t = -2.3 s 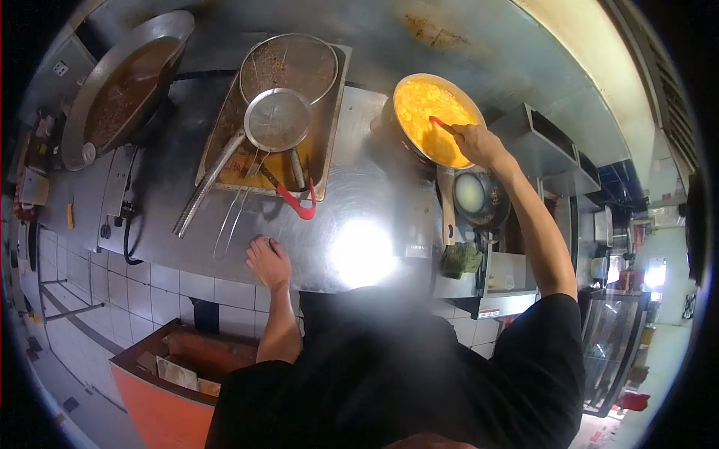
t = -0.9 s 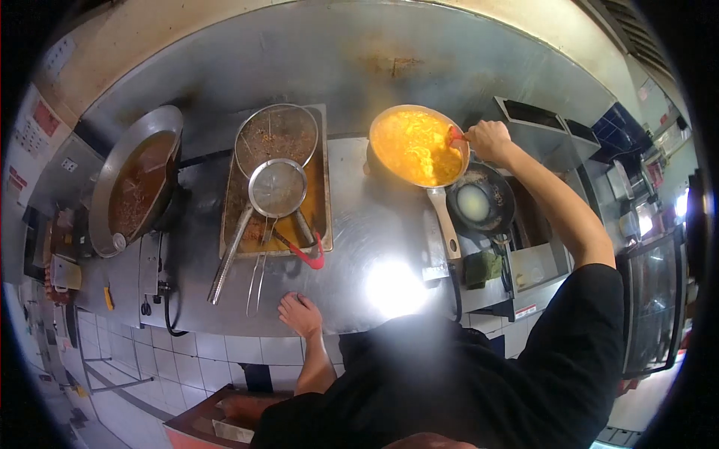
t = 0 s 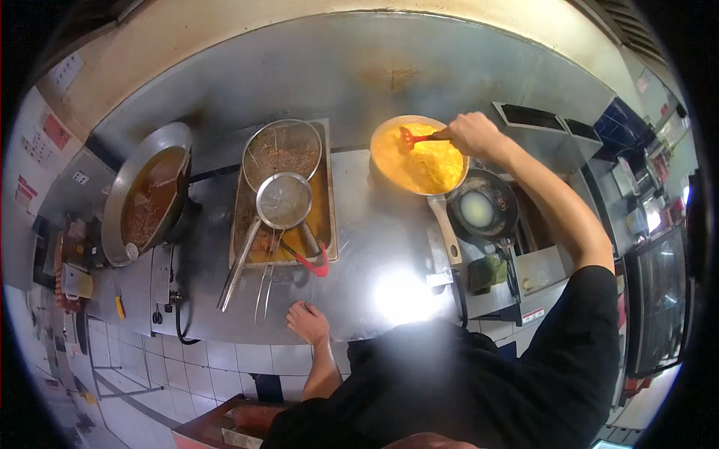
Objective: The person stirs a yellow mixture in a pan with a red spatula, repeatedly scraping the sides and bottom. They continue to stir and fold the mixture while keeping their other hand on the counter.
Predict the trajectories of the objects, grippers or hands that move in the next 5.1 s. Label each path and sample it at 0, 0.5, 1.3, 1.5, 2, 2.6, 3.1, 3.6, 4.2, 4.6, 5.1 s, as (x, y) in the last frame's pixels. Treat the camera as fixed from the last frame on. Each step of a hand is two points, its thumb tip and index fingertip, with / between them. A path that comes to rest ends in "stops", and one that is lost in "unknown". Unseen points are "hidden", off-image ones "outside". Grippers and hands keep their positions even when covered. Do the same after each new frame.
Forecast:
red spatula with dark handle: (425, 138) (467, 169) (407, 155) (407, 146) (436, 160) (455, 164) (456, 181) (441, 151) (449, 165) (462, 172) (412, 171)
left hand: (308, 303)/(301, 302) (308, 303)/(302, 302) (308, 302)/(301, 301) (308, 303)/(301, 301) (308, 302)/(301, 301) (309, 303)/(303, 302) (426, 292)/(426, 289) (438, 292)/(442, 291) (430, 295)/(437, 295) (432, 292)/(441, 294) (319, 305)/(316, 303)
right hand: (456, 135)/(432, 132) (479, 164)/(483, 162) (413, 155)/(413, 163) (410, 147)/(414, 156) (445, 158)/(445, 161) (487, 167)/(482, 161) (478, 189)/(480, 190) (452, 156)/(452, 158) (467, 168)/(465, 168) (485, 178)/(481, 170) (429, 178)/(429, 181)

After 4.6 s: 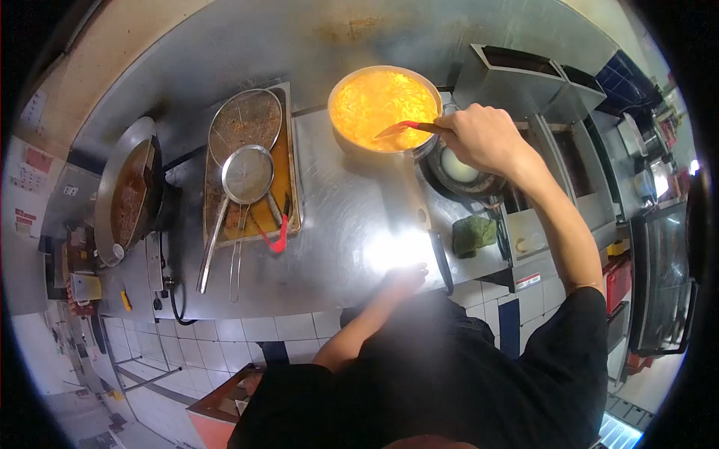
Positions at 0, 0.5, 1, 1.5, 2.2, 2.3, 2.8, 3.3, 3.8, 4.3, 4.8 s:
red spatula with dark handle: (418, 126) (366, 129) (371, 101) (401, 129) (411, 141) (420, 135) (406, 80) (368, 100) (426, 106) (382, 135) (359, 107)
left hand: (413, 255)/(424, 257) (292, 276)/(290, 274) (275, 279)/(269, 282) stops
right hand: (446, 131)/(443, 122) (385, 135)/(389, 137) (380, 111)/(386, 112) (420, 128)/(425, 127) (428, 139)/(433, 136) (431, 136)/(436, 132) (425, 81)/(415, 80) (384, 92)/(377, 94) (444, 97)/(449, 95) (403, 131)/(406, 128) (374, 109)/(382, 112)

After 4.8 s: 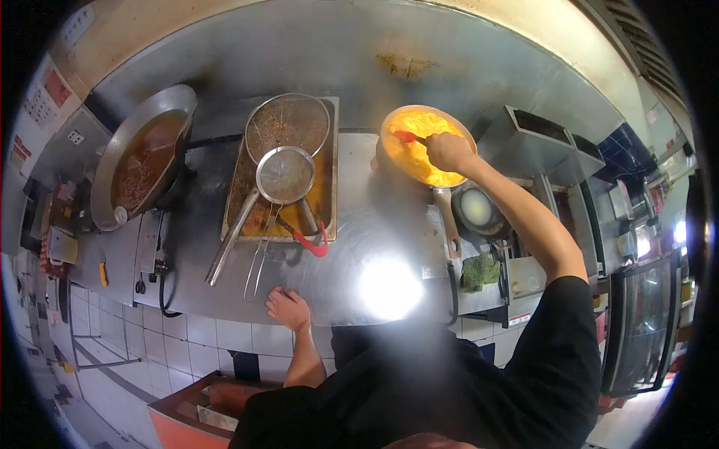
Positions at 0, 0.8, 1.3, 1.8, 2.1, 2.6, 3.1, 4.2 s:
red spatula with dark handle: (417, 139) (465, 157) (464, 179) (442, 142) (424, 145) (455, 157) (424, 164) (453, 170)
right hand: (431, 144)/(435, 149) (492, 159)/(485, 157) (483, 185)/(485, 186) (453, 148)/(456, 149) (438, 153)/(440, 151) (477, 161)/(468, 155) (443, 170)/(433, 166) (479, 173)/(453, 162)

